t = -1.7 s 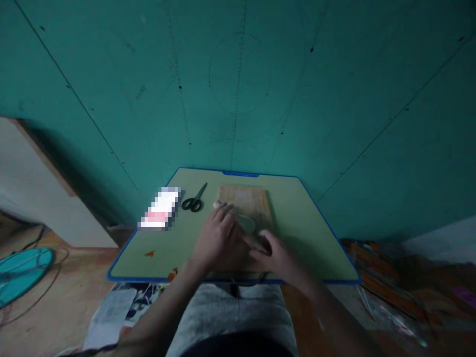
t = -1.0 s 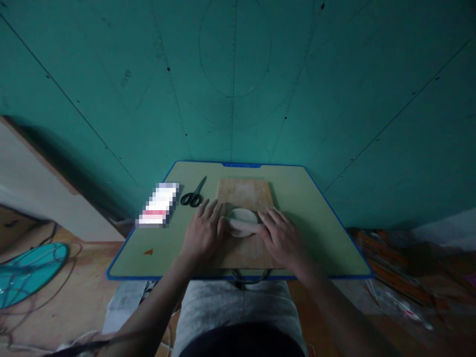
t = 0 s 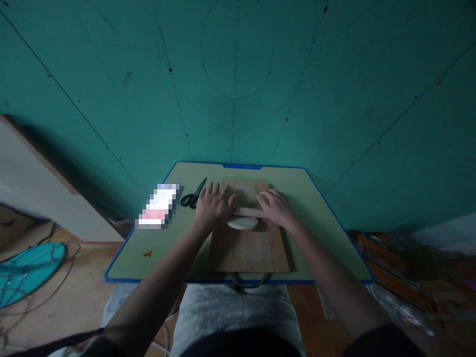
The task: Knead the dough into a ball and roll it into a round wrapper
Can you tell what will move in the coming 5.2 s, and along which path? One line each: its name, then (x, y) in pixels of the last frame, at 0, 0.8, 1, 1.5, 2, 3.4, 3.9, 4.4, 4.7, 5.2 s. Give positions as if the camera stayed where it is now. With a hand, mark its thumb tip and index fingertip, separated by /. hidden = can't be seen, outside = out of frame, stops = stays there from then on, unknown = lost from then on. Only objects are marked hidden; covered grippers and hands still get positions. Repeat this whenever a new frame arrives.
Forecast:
wooden rolling pin: (241, 211) (249, 231) (238, 229) (224, 229) (204, 206) (251, 223) (251, 221) (242, 233) (242, 218) (238, 210)
left hand: (234, 196)/(227, 187) (234, 268)/(247, 243) (233, 270)/(243, 244) (223, 266)/(227, 235) (199, 241)/(202, 214) (253, 197)/(246, 198) (246, 193)/(244, 191) (229, 237)/(228, 219) (233, 215)/(226, 204) (229, 201)/(224, 205)
right hand: (256, 198)/(256, 197) (257, 203)/(251, 200) (237, 200)/(232, 198) (216, 197)/(215, 196) (241, 236)/(237, 208) (272, 229)/(266, 222) (274, 223)/(269, 218) (258, 229)/(258, 223) (254, 203)/(255, 206) (252, 201)/(252, 202)

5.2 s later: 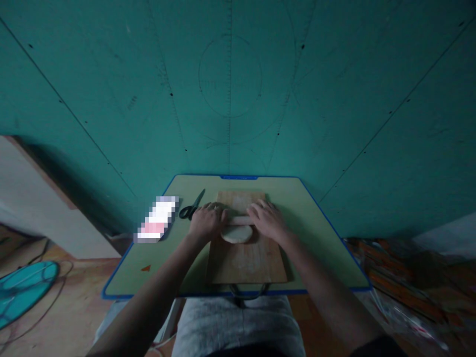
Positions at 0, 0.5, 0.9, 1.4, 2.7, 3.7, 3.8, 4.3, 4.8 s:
wooden rolling pin: (236, 220) (245, 228) (252, 223) (239, 232) (218, 234) (287, 220) (286, 221) (258, 232) (247, 234)
left hand: (226, 211)/(223, 216) (238, 210)/(239, 207) (246, 205)/(247, 200) (223, 223)/(226, 215) (207, 240)/(209, 232) (244, 241)/(244, 227) (245, 237)/(242, 222) (219, 235)/(222, 210) (238, 223)/(237, 213)
right hand: (249, 211)/(249, 212) (256, 239)/(257, 220) (262, 226)/(262, 215) (250, 263)/(246, 237) (225, 224)/(226, 214) (299, 241)/(293, 238) (299, 241)/(292, 238) (278, 244)/(270, 239) (256, 237)/(255, 224)

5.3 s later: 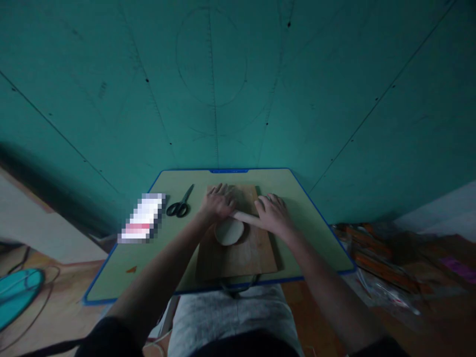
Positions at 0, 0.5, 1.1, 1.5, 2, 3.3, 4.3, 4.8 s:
wooden rolling pin: (244, 217) (229, 234) (253, 212) (236, 238) (250, 225) (238, 223) (176, 215) (208, 226)
left hand: (233, 201)/(234, 193) (217, 219)/(223, 208) (216, 243)/(218, 230) (226, 222)/(228, 209) (248, 203)/(249, 194) (229, 212)/(227, 202) (176, 250)/(170, 240) (187, 251)/(189, 243)
right hand: (254, 210)/(254, 207) (246, 258)/(234, 234) (271, 238)/(263, 218) (255, 253)/(242, 232) (260, 224)/(257, 218) (247, 220)/(250, 209) (228, 246)/(223, 219) (250, 235)/(248, 217)

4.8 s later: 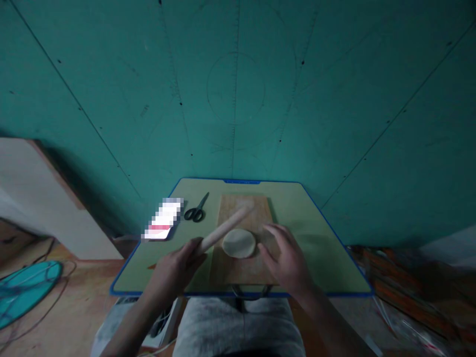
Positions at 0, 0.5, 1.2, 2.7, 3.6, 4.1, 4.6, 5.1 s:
wooden rolling pin: (221, 231) (235, 247) (227, 231) (255, 218) (259, 227) (247, 239) (253, 231) (242, 246)
left hand: (201, 254)/(203, 247) (225, 241)/(222, 227) (216, 214)/(214, 216) (211, 207)/(215, 205) (220, 229)/(220, 212) (236, 224)/(237, 215) (242, 213)/(241, 205) (234, 244)/(229, 227)
right hand: (261, 243)/(261, 226) (249, 235)/(249, 224) (241, 209)/(240, 200) (273, 230)/(273, 229) (274, 247)/(273, 246) (259, 242)/(259, 230) (267, 228)/(264, 220) (252, 258)/(254, 238)

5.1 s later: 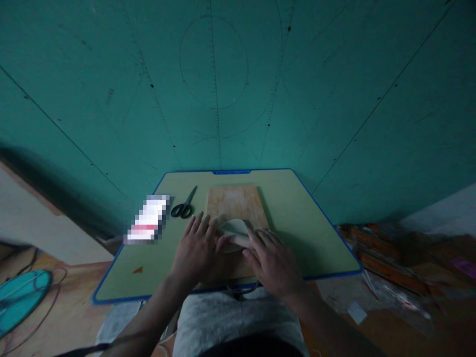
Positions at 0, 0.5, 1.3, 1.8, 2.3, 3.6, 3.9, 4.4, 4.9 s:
wooden rolling pin: (235, 239) (246, 222) (241, 254) (256, 251) (239, 243) (230, 225) (212, 202) (208, 204) (230, 238)
left hand: (226, 237)/(220, 221) (238, 206)/(233, 201) (246, 226)/(251, 215) (272, 216)/(270, 210) (223, 237)/(225, 222) (224, 231)/(224, 216) (202, 224)/(203, 226) (197, 228)/(196, 233) (214, 245)/(218, 242)
right hand: (246, 250)/(246, 230) (253, 216)/(251, 212) (244, 283)/(243, 249) (265, 271)/(253, 244) (258, 259)/(246, 240) (244, 199)/(239, 192) (250, 222)/(246, 203) (232, 251)/(232, 220) (253, 224)/(248, 215)

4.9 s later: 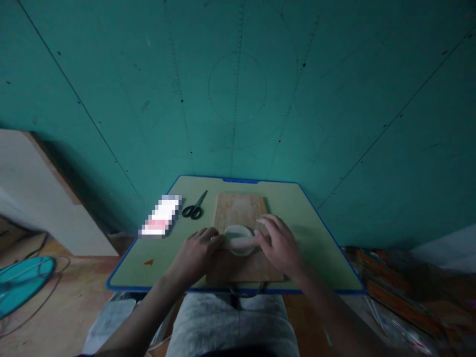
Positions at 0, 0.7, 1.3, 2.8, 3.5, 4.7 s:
wooden rolling pin: (236, 243) (234, 226) (239, 246) (267, 221) (245, 235) (240, 242)
left hand: (220, 248)/(223, 246) (226, 206)/(220, 205) (231, 241)/(227, 232) (246, 244)/(243, 228) (234, 223)/(232, 211) (230, 245)/(226, 225)
right hand: (259, 231)/(254, 222) (248, 209)/(246, 203) (255, 248)/(254, 232) (285, 238)/(281, 235) (255, 238)/(256, 223) (257, 255)/(253, 239)

